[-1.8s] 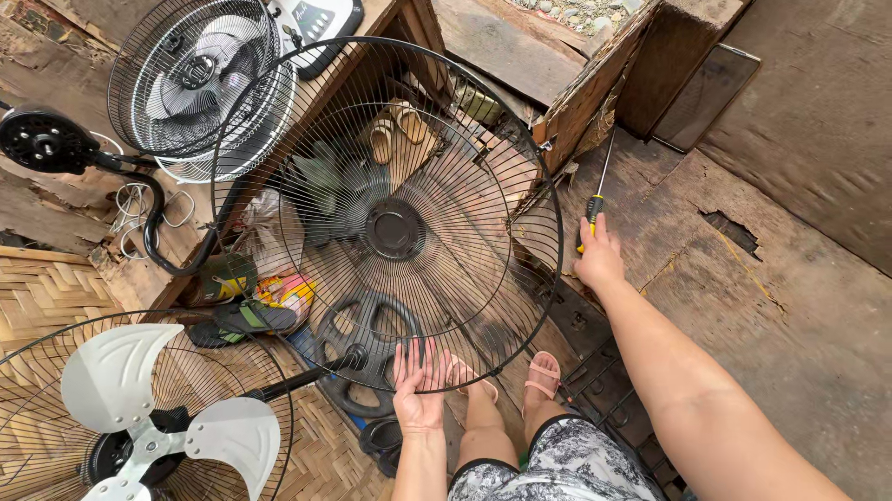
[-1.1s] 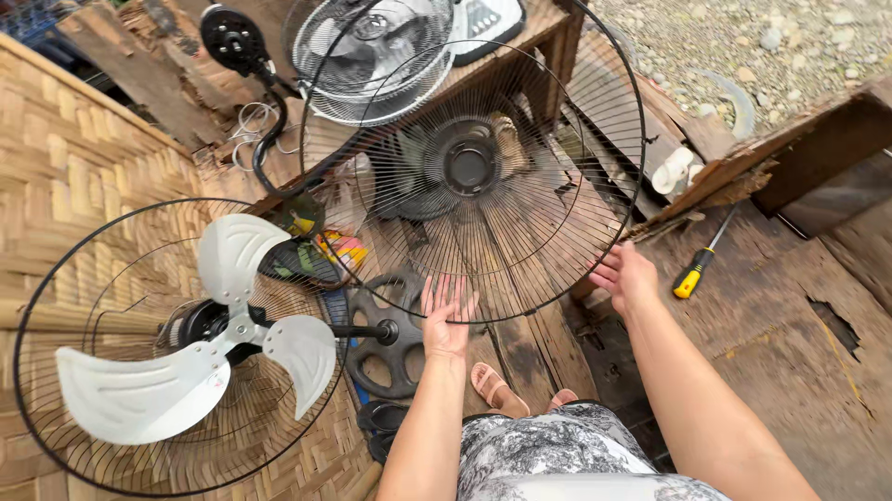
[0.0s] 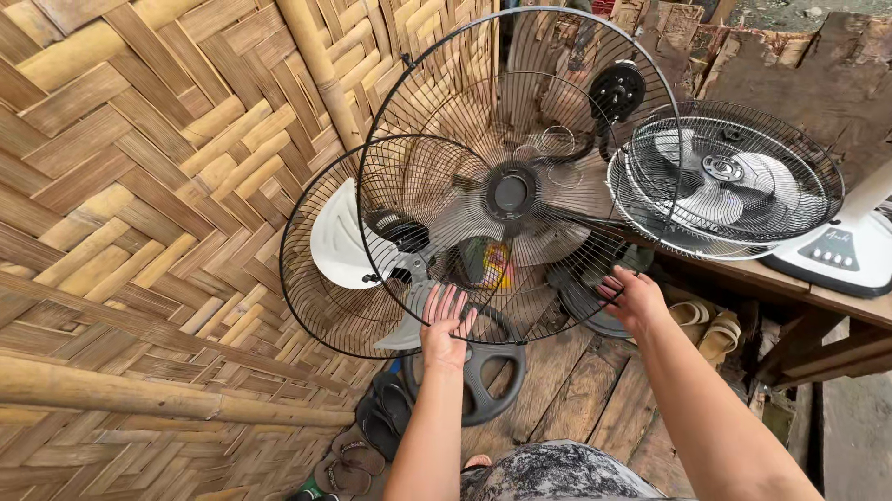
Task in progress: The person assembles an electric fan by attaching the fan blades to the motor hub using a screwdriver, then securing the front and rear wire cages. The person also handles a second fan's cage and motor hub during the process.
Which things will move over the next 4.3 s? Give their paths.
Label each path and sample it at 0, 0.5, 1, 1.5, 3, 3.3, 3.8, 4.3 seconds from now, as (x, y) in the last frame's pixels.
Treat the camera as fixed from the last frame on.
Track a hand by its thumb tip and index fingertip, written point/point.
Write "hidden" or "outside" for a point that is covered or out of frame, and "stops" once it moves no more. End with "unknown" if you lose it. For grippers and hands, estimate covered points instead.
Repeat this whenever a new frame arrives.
black wire front fan cage: (513, 186) (519, 158) (513, 159) (556, 145) (552, 277) (490, 298) (451, 275) (414, 258)
left hand: (456, 322)/(437, 284) (458, 302)/(436, 267) (460, 302)/(436, 265) (495, 279)/(473, 245) (440, 293)/(446, 310) (364, 308)/(373, 326) (311, 360)/(329, 354) (290, 334)/(285, 320)
right hand: (619, 268)/(619, 271) (616, 235)/(608, 238) (621, 227)/(613, 226) (666, 227)/(671, 218) (603, 167)/(608, 154) (518, 184)/(517, 191) (486, 140)/(494, 157) (439, 127)/(448, 138)

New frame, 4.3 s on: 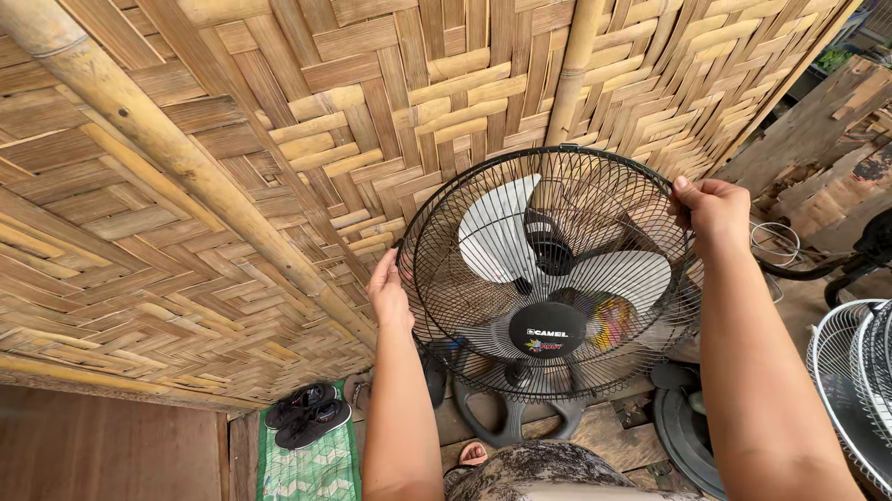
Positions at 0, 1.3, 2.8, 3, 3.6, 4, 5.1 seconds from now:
black wire front fan cage: (549, 283) (548, 263) (550, 260) (551, 261) (547, 257) (550, 264) (553, 260)
left hand: (392, 265)/(396, 249) (409, 270)/(405, 259) (409, 255)/(409, 256) (409, 255)/(409, 256) (411, 240)/(411, 244) stops
right hand: (678, 178)/(677, 194) (648, 157)/(660, 170) (671, 181)/(676, 180) (688, 214)/(690, 223) (700, 250)/(674, 249) (701, 253)/(681, 257) (705, 252)/(685, 256)

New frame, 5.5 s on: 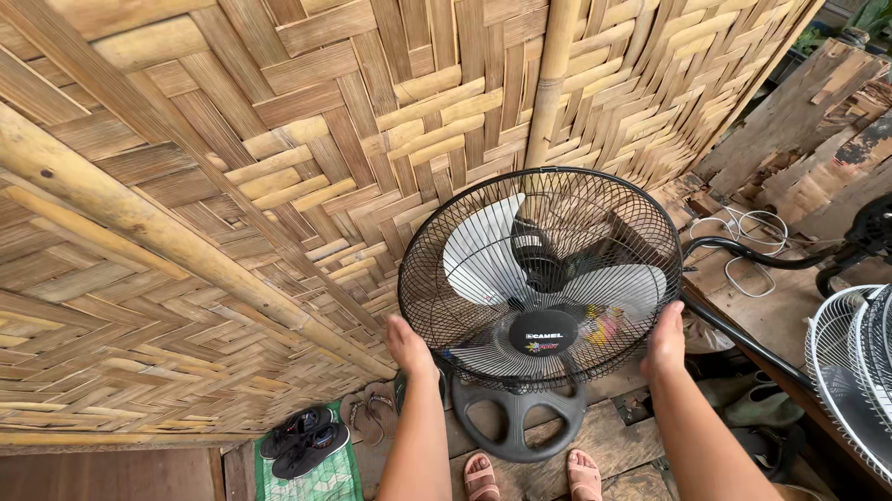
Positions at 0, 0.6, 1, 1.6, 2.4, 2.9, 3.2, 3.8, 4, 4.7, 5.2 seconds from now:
black wire front fan cage: (541, 284) (535, 279) (529, 262) (520, 258) (546, 276) (540, 279) (531, 275) (498, 280) (488, 279) (536, 281) (538, 279)
left hand: (394, 316)/(396, 312) (512, 397)/(509, 381) (553, 384)/(543, 360) (437, 381)/(439, 374) (430, 359)/(445, 349) (419, 359)/(443, 355) (420, 364)/(431, 366) (443, 403)/(447, 399) (434, 396)/(435, 395) (681, 232)/(681, 222) (665, 241)/(664, 239)
right hand: (679, 301)/(665, 297) (615, 355)/(589, 362) (588, 351)/(549, 356) (557, 357)/(543, 358) (556, 374)/(547, 373) (628, 382)/(627, 379) (667, 357)/(667, 349) (589, 362)/(576, 363) (598, 354)/(591, 356) (657, 284)/(659, 277) (653, 286)/(667, 267)

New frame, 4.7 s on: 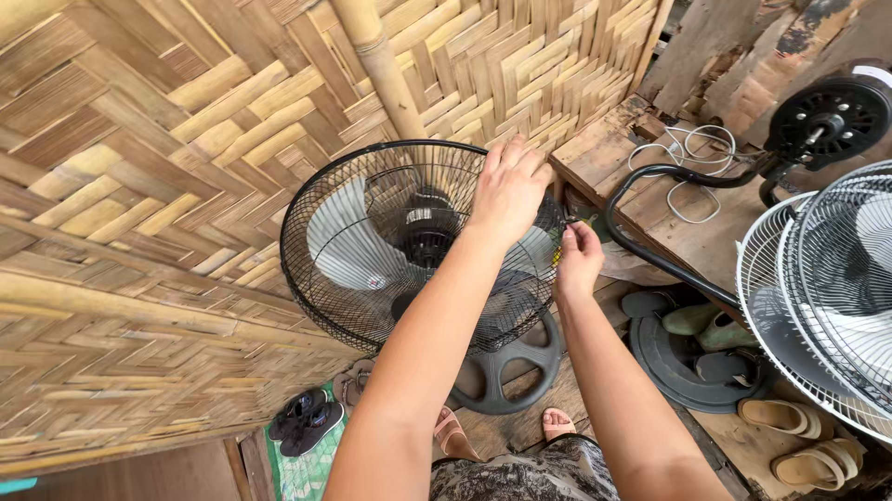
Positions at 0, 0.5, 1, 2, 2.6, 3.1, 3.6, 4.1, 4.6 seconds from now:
left hand: (539, 182)/(541, 169) (539, 192)/(540, 189) (515, 261)/(545, 183) (517, 257)/(536, 190) (531, 255)/(550, 197) (539, 256)/(544, 212) (480, 207)/(482, 173) (326, 247)/(303, 231) (331, 261)/(323, 254)
right hand: (566, 232)/(570, 223) (559, 236)/(570, 213) (555, 246)/(564, 220) (519, 276)/(562, 209) (521, 273)/(575, 210) (519, 275)/(561, 215) (475, 252)/(504, 173) (363, 271)/(335, 214) (369, 303)/(308, 238)

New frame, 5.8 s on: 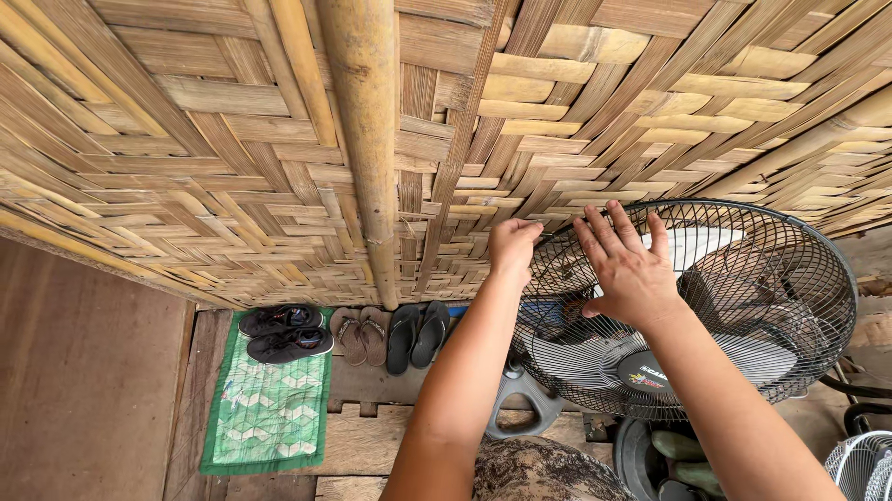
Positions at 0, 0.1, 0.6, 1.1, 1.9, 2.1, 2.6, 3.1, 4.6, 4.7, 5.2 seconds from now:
black wire front fan cage: (680, 315) (681, 313) (682, 319) (693, 320) (698, 314) (682, 312) (649, 290) (614, 288) (606, 307) (603, 307) (581, 302)
left hand: (540, 222)/(539, 226) (542, 219)/(540, 224) (541, 224)/(540, 222) (548, 256)/(535, 230) (534, 268)/(522, 241) (510, 284)/(496, 266) (483, 334)/(483, 326) (491, 354)/(468, 336) (484, 362)/(494, 348) (494, 369)/(508, 355) (544, 377)/(553, 369)
right hand: (586, 320)/(578, 218) (585, 318)/(579, 218) (584, 317)/(581, 217) (578, 311)/(582, 216) (575, 307)/(577, 256) (575, 350)/(560, 309) (561, 439)/(546, 394) (578, 424)/(581, 405) (598, 406)/(598, 392) (602, 406)/(607, 390) (603, 416)/(604, 399)

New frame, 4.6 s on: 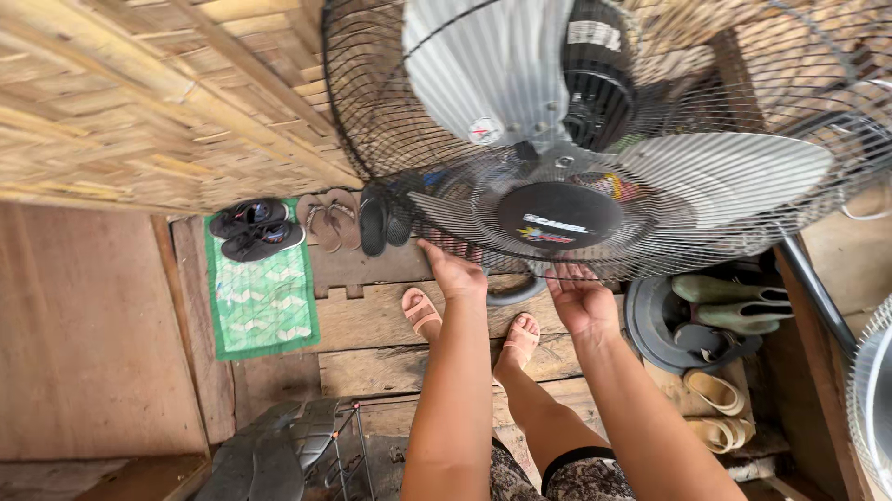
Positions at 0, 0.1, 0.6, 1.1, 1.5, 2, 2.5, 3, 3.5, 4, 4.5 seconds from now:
black wire front fan cage: (592, 146) (588, 146) (560, 146) (538, 136) (520, 122) (601, 148) (574, 157) (581, 151) (640, 180) stops
left hand: (422, 241)/(438, 223) (437, 249)/(458, 229) (507, 249)/(518, 238) (525, 284)/(517, 286) (676, 88)/(697, 52) outside outside outside outside (489, 4)/outside (409, 228)/(383, 195)
right hand: (576, 276)/(579, 259) (578, 275)/(585, 255) (578, 288)/(580, 267) (597, 280)/(586, 265) (598, 279)/(586, 264) (651, 289)/(606, 261) (636, 311)/(610, 273) (660, 313)/(625, 267) outside outside (642, 347)/(677, 344)

